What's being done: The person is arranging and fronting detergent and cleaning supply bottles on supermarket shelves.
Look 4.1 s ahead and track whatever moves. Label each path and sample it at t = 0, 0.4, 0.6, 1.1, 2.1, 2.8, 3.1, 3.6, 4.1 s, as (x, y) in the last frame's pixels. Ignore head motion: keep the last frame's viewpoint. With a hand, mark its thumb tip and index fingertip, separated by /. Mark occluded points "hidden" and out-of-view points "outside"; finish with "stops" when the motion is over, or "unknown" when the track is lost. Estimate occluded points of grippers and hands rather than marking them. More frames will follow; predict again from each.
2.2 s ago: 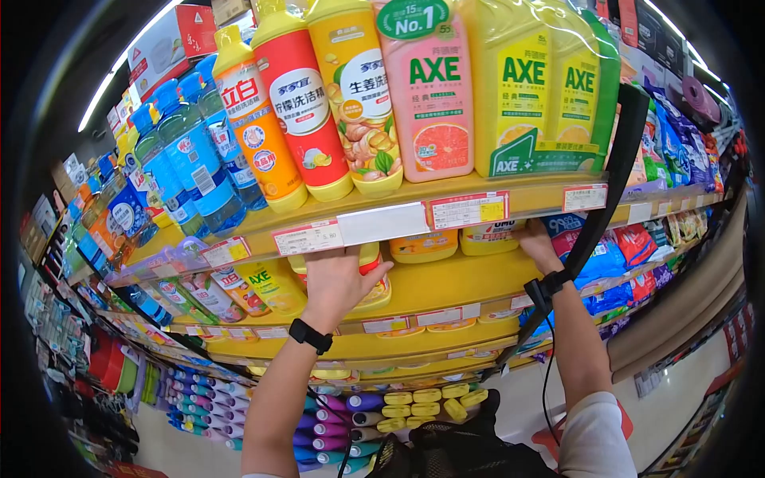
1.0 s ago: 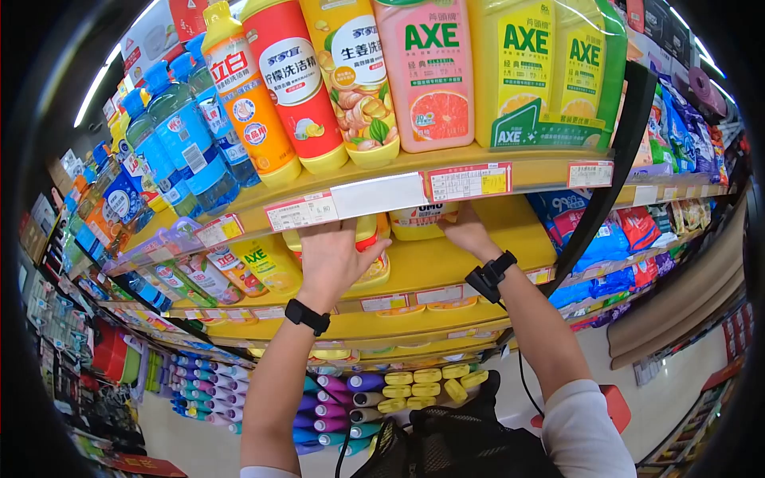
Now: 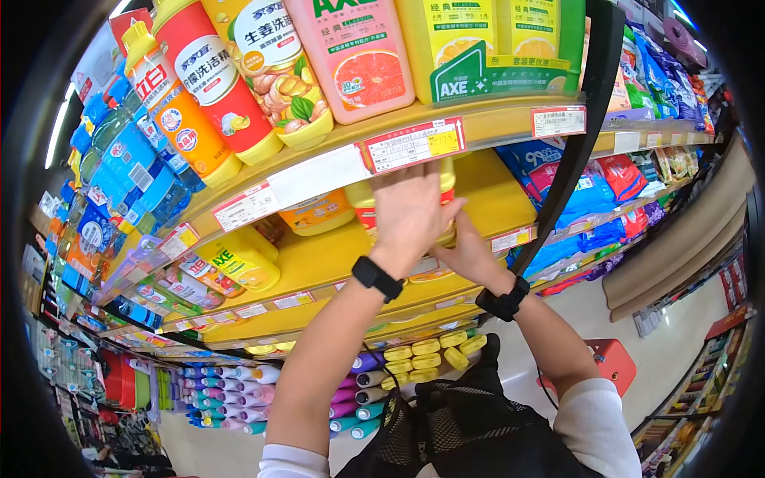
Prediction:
yellow detergent jug with red lemon label: (400, 203) (463, 191) (464, 185) (463, 182) (462, 176) stops
left hand: (459, 201)/(428, 153) (518, 181)/(503, 130) (522, 171)/(507, 135) (509, 142)/(499, 126) (332, 251)/(320, 249) stops
right hand: (428, 247)/(445, 204) (483, 220)/(498, 184) (485, 206)/(503, 170) (481, 183)/(491, 154) (484, 197)/(500, 171) stops

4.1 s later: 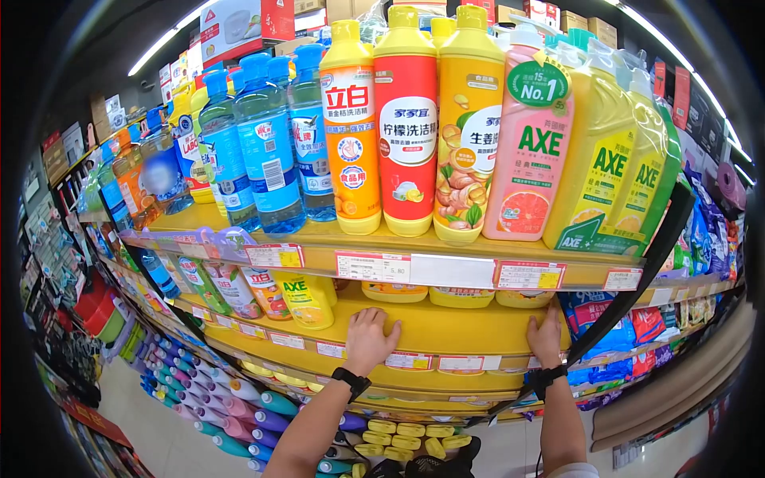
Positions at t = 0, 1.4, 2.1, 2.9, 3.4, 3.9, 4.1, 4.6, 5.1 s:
yellow detergent jug with red lemon label: (525, 298) (525, 298) (525, 298) (518, 289) (482, 287) (469, 288) stops
yellow detergent jug with orange label: (394, 292) (408, 289) (402, 298) (393, 311) (389, 312) (391, 310) (403, 312) (498, 319) (525, 306)
left hand: (397, 324)/(384, 317) (425, 269)/(422, 250) (433, 282)/(434, 247) (411, 315)/(413, 260) (412, 317)/(411, 262) (410, 317)/(407, 261) (425, 317)/(424, 262) (537, 330)/(546, 281) (575, 299)/(575, 286)
right hand: (534, 321)/(551, 300) (535, 319)/(552, 300) (534, 318)/(552, 299) (534, 293)/(548, 271) (499, 296)/(515, 271) (481, 309)/(500, 279) (479, 326)/(500, 299) (520, 351)/(539, 319) (540, 321)/(558, 302)

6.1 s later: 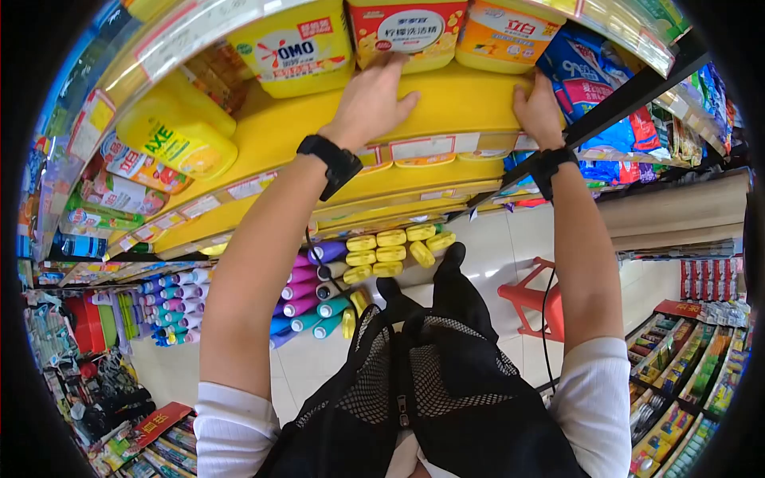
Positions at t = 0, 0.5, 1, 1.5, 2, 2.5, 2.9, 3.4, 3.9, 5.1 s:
left hand: (418, 93)/(406, 57) (420, 92)/(398, 55) (383, 105)/(365, 75) (336, 34)/(295, 14) (341, 25)/(315, 14) (338, 75)/(300, 55) (312, 114)/(297, 119) (313, 117)/(298, 126) (315, 118)/(298, 124) (337, 36)/(326, 12)
right hand: (517, 84)/(535, 65) (520, 84)/(537, 68) (519, 84)/(536, 62) (514, 66)/(521, 53) (516, 65)/(523, 51) (520, 73)/(528, 50) (518, 86)/(533, 60) (524, 86)/(527, 77) (522, 90)/(524, 83) (520, 91)/(523, 85)

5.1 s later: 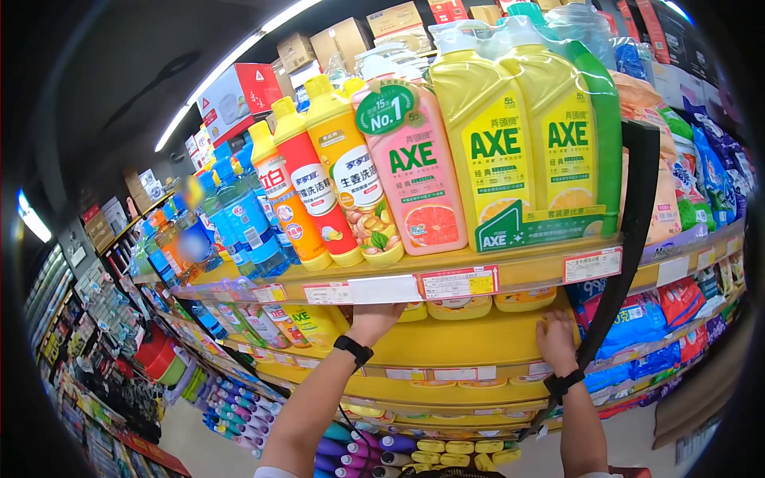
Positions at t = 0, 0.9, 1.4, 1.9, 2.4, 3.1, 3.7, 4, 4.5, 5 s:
yellow OMO detergent jug: (406, 312) (398, 313) (390, 321) (384, 328) (383, 327) (386, 328) (390, 327) (413, 327) (502, 315) (513, 302)
yellow detergent jug with orange label: (525, 299) (525, 299) (525, 299) (525, 299) (518, 297) (474, 303) (454, 307) stops
left hand: (407, 297)/(402, 281) (399, 275)/(392, 260) (405, 300)/(404, 274) (401, 316)/(383, 281) (402, 313)/(384, 280) (401, 313)/(383, 280) (403, 313)/(383, 279) (437, 316)/(417, 279) (547, 319)/(539, 269) (565, 293)/(556, 277)
right hand: (541, 325)/(546, 318) (541, 325)/(545, 319) (542, 324)/(546, 318) (552, 303)/(569, 280) (537, 288)/(545, 267) (491, 301)/(500, 279) (478, 328)/(496, 295) (459, 350)/(479, 314) (520, 344)/(533, 320) (541, 312)/(555, 289)

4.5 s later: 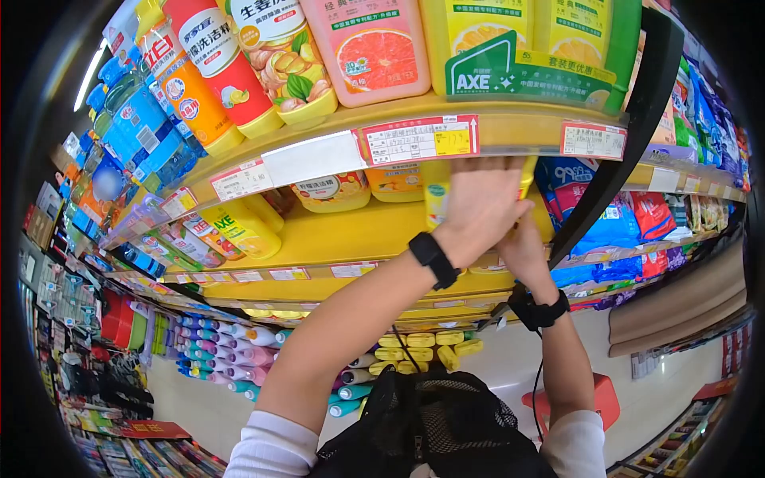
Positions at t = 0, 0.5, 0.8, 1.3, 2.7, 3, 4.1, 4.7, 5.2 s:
yellow detergent jug with red lemon label: (331, 191) (331, 191) (331, 191) (331, 191) (331, 191) (331, 191) (340, 197) (340, 198) (331, 207)
yellow OMO detergent jug: (469, 194) (477, 180) (483, 179) (492, 178) stops
left hand: (528, 202)/(521, 138) (542, 174)/(531, 155) (533, 149)/(525, 141) (459, 211)/(450, 178) (351, 252)/(345, 237) (351, 252)/(344, 236) (335, 183)/(328, 161) (338, 156)/(335, 137) (348, 168)/(343, 139)
right hand: (488, 230)/(502, 203) (509, 194)/(525, 170) (503, 181)/(524, 155) (515, 204)/(529, 183) (509, 210)/(527, 180) (507, 209)/(527, 182) stops

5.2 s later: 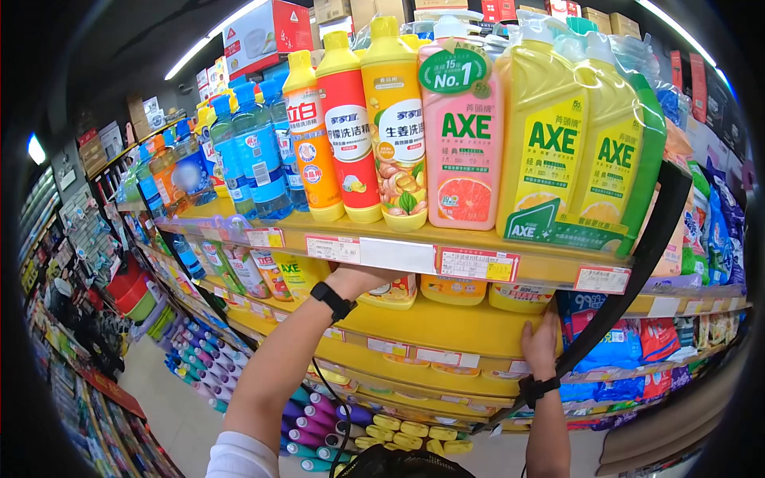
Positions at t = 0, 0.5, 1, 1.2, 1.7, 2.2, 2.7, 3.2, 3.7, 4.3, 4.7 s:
yellow detergent jug with red lemon label: (385, 289) (378, 296) (378, 296) (379, 296) (382, 295) (418, 301) (515, 307) (517, 302) stops
yellow OMO detergent jug: (521, 298) (520, 296) (510, 297) (493, 295) (450, 289) stops
left hand: (413, 264)/(416, 240) (397, 301)/(390, 249) (394, 304)/(388, 252) (396, 303)/(391, 250) (388, 307)/(392, 250) (432, 312)/(437, 263) (547, 313)/(560, 278) (556, 285)/(551, 276) (475, 325)/(470, 294) (388, 327)/(382, 314) (386, 328)/(383, 314)
right hand: (529, 324)/(549, 309) (533, 307)/(551, 286) (526, 293)/(540, 278) (508, 293)/(521, 282) (462, 295)/(478, 274) (477, 324)/(501, 297) (519, 339)/(551, 308) (526, 309)/(553, 279) (531, 325)/(551, 304) stops

